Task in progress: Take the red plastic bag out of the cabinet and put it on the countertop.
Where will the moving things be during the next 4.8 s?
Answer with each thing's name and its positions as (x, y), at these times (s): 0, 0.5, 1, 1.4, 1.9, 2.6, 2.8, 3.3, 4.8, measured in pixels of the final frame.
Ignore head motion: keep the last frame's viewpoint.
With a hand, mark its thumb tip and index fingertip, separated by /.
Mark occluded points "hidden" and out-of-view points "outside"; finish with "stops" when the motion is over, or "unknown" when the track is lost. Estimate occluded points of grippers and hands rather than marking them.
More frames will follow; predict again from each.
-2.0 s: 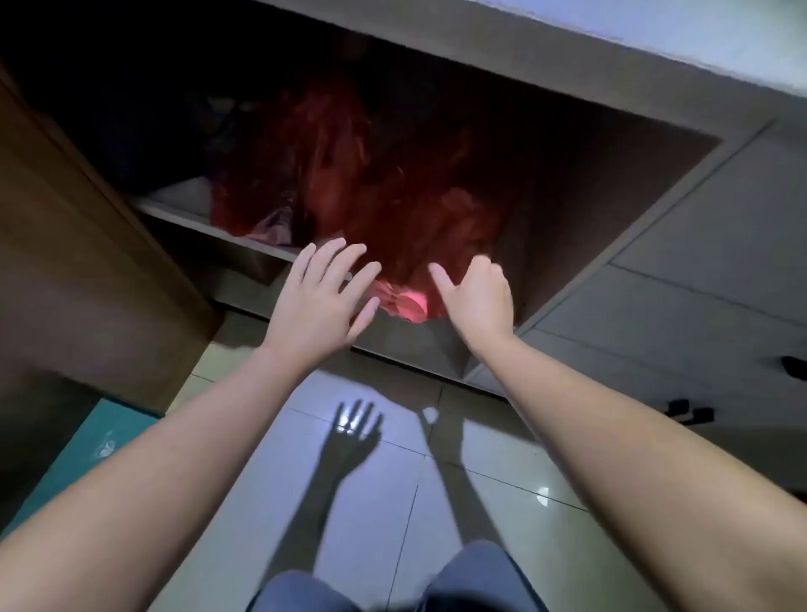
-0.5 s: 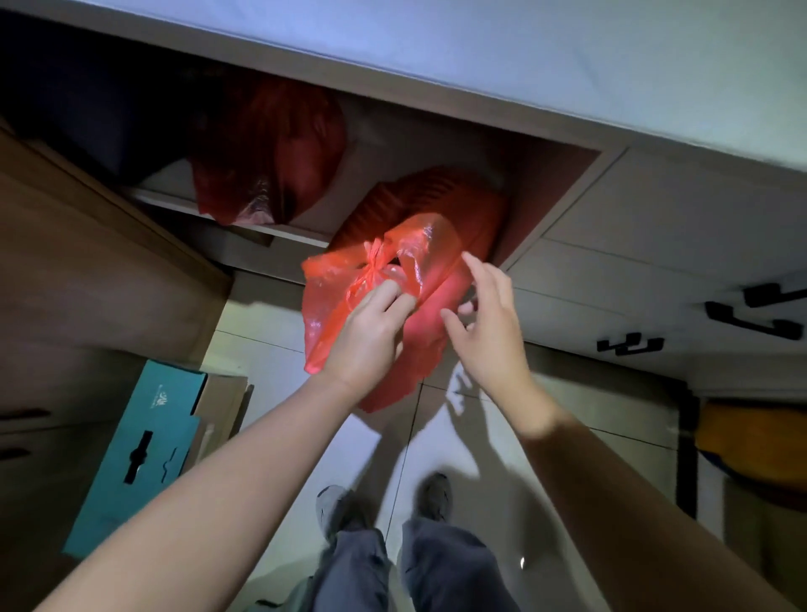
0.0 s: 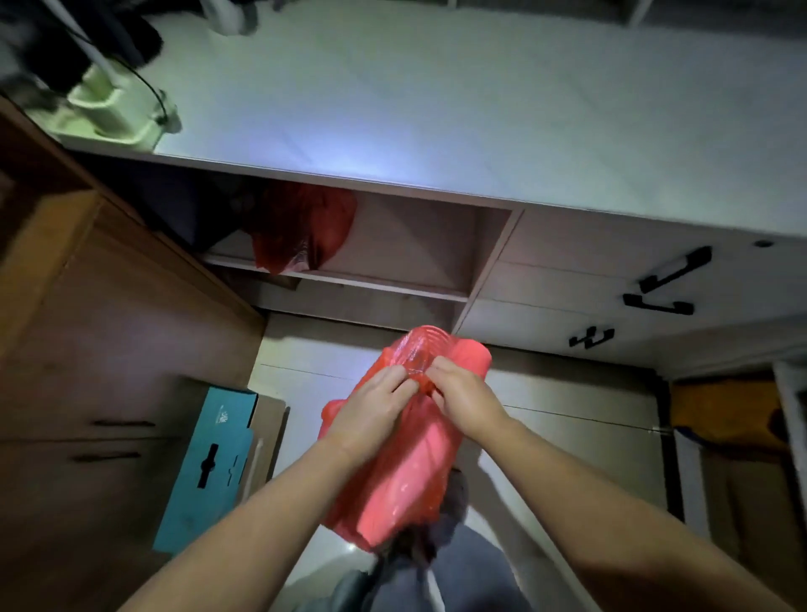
red plastic bag of paper cups: (406, 442) (607, 500) outside outside outside outside outside stops
left hand: (415, 393)/(420, 389) (615, 453)/(636, 448) outside outside outside outside outside outside (259, 338)/(255, 321)
right hand: (439, 391)/(428, 385) (713, 504)/(703, 488) unknown

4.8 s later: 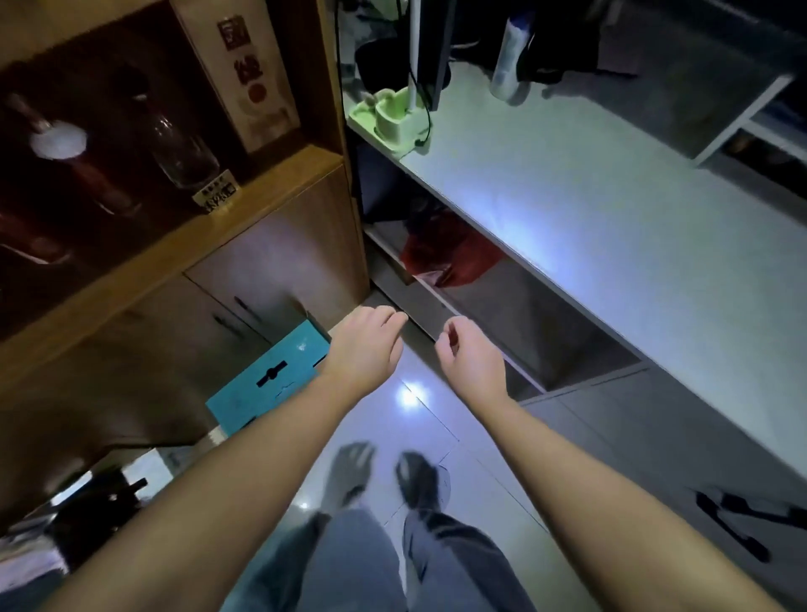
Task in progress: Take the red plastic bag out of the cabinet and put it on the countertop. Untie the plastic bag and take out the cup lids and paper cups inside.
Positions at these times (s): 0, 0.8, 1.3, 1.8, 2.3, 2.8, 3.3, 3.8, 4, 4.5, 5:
red plastic bag of cup lids: (448, 250) (448, 250) (463, 250) (441, 280) (449, 425) outside hidden hidden hidden hidden outside
left hand: (396, 337)/(399, 322) (418, 281)/(419, 271) (435, 276)/(440, 267) (400, 307)/(417, 301) (444, 391)/(450, 384) outside unknown
right hand: (445, 335)/(447, 341) (433, 287)/(436, 284) (452, 287)/(457, 292) (450, 310)/(447, 303) (494, 413)/(487, 396) outside unknown

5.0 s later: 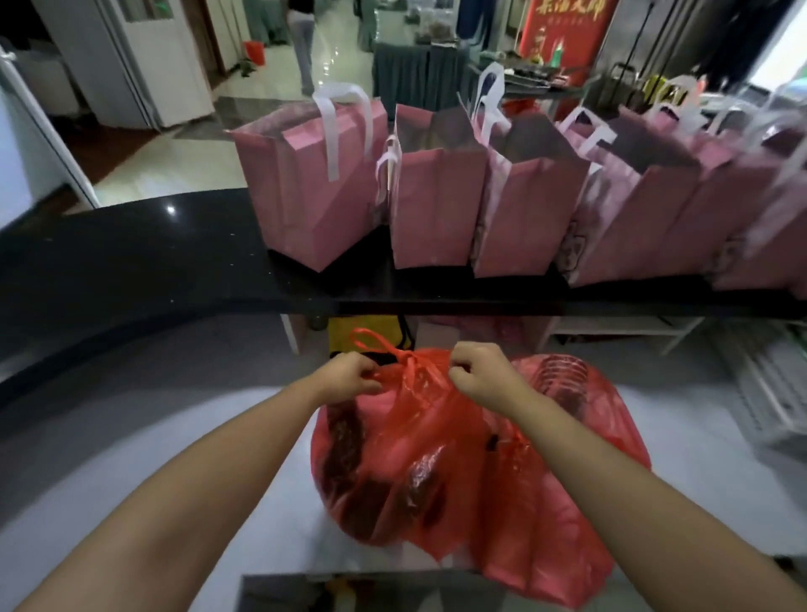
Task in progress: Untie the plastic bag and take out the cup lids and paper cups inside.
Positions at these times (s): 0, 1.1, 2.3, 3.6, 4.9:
red plastic bag of cup lids: (397, 454) (331, 480) (351, 487) (354, 486) (346, 480)
left hand: (381, 389)/(379, 383) (258, 433)/(251, 422) (314, 412)/(311, 418) (325, 433)/(316, 415) (300, 481)/(314, 472)
right hand: (459, 371)/(460, 379) (329, 376)/(329, 377) (351, 413)/(353, 410) (369, 423)/(354, 375) (392, 452)/(378, 443)

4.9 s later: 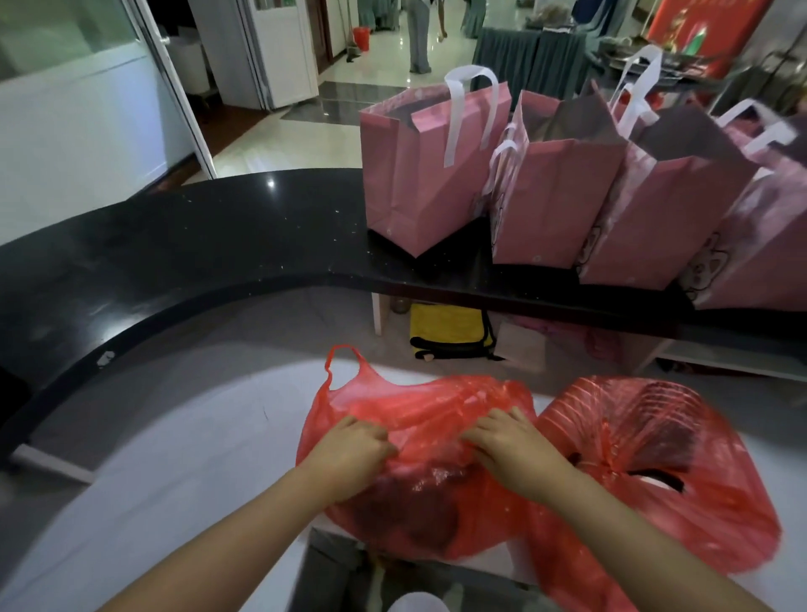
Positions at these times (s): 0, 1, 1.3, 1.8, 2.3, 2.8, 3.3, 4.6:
red plastic bag of paper cups: (656, 480) (656, 480) (678, 518) (688, 513) (690, 513) (684, 514) (673, 504) (622, 512)
red plastic bag of cup lids: (416, 464) (437, 456) stops
left hand: (379, 456)/(391, 450) (556, 424)/(556, 420) (578, 459)/(580, 450) (604, 465)/(608, 457) (642, 473)/(642, 467) (642, 469)/(633, 465) (631, 467)/(643, 456) (623, 536)/(586, 501)
right hand: (471, 448)/(458, 436) (649, 475)/(644, 474) (609, 471)/(609, 458) (623, 480)/(626, 477) (648, 476)/(646, 476) (660, 481)/(661, 479) (673, 522)/(666, 516) (630, 451)/(614, 434)

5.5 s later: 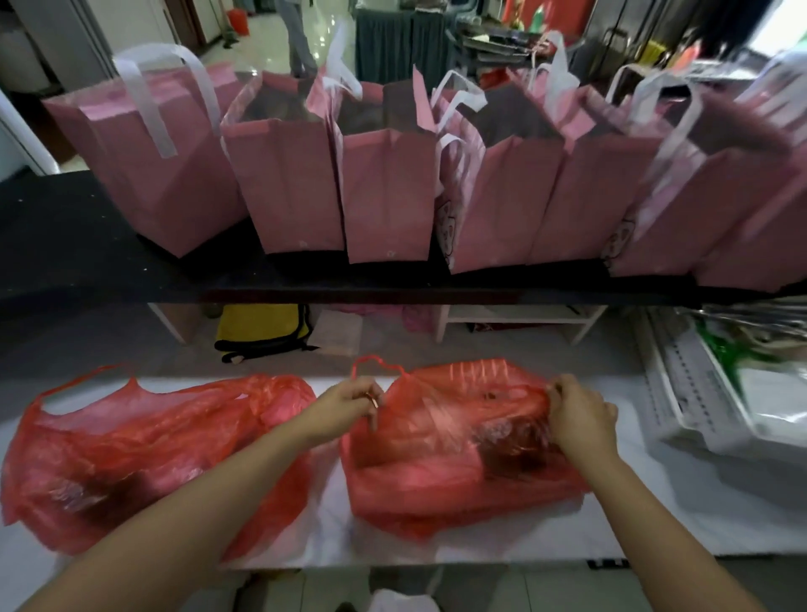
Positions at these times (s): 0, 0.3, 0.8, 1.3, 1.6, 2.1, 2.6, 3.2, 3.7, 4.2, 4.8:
red plastic bag of paper cups: (460, 448) (470, 452) (470, 442) (477, 434) stops
red plastic bag of cup lids: (151, 461) (151, 461) (151, 461) (151, 461) (151, 461) (115, 496) (158, 506) (155, 476) (163, 472) (161, 475) (185, 473)
left hand: (370, 408)/(383, 406) (429, 435)/(442, 400) (373, 464)/(370, 449) (320, 454)/(323, 405) (188, 416)/(199, 394) (73, 504)/(73, 514) (85, 542)/(124, 460) (107, 482)/(133, 409) (108, 460)/(131, 401) (112, 434)/(128, 415) (94, 431)/(107, 439)
right hand: (555, 387)/(557, 399) (535, 378)/(534, 370) (438, 383)/(441, 389) (372, 409)/(379, 416) (267, 398)/(283, 409) (108, 445)/(140, 449) (196, 547)/(192, 470) (208, 392)/(225, 401) (189, 428)/(221, 382) (165, 430)/(170, 421) (121, 443)/(140, 433)

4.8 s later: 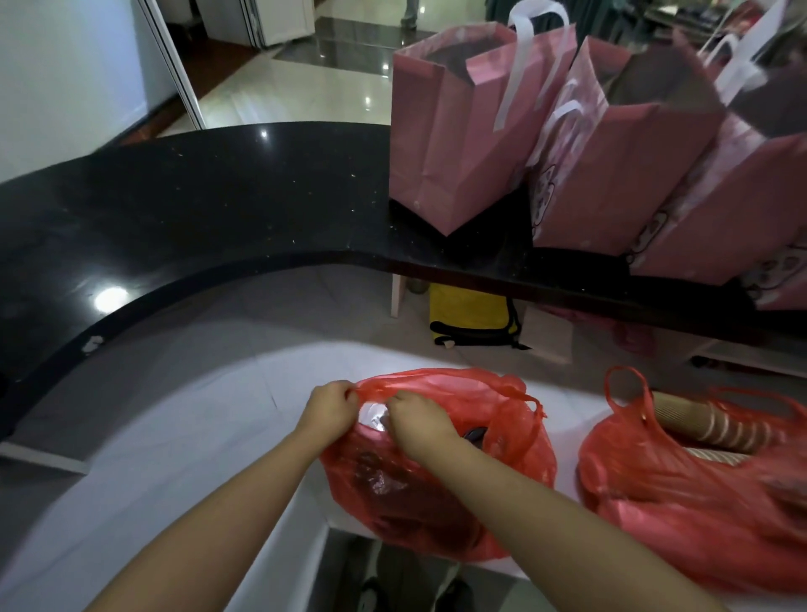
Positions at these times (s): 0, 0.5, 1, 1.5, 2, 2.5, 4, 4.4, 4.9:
red plastic bag of cup lids: (439, 461) (436, 466) (435, 472) (431, 479) (462, 505) (462, 505) (462, 505) (462, 505) (441, 482)
stack of white cup lids: (373, 415) (382, 415) (384, 425) (397, 393) (282, 451) outside hidden hidden hidden
left hand: (348, 395)/(355, 404) (362, 386)/(354, 408) (358, 394)/(350, 419) (355, 380)/(359, 372) (311, 503)/(262, 439) outside outside (423, 466)/(421, 451) (424, 483)/(428, 434)
right hand: (386, 417)/(393, 408) (376, 428)/(396, 407) (377, 438)/(400, 417) (387, 402)/(414, 374) (269, 464)/(287, 435) outside outside (471, 420)/(496, 436) (482, 476)/(485, 479)

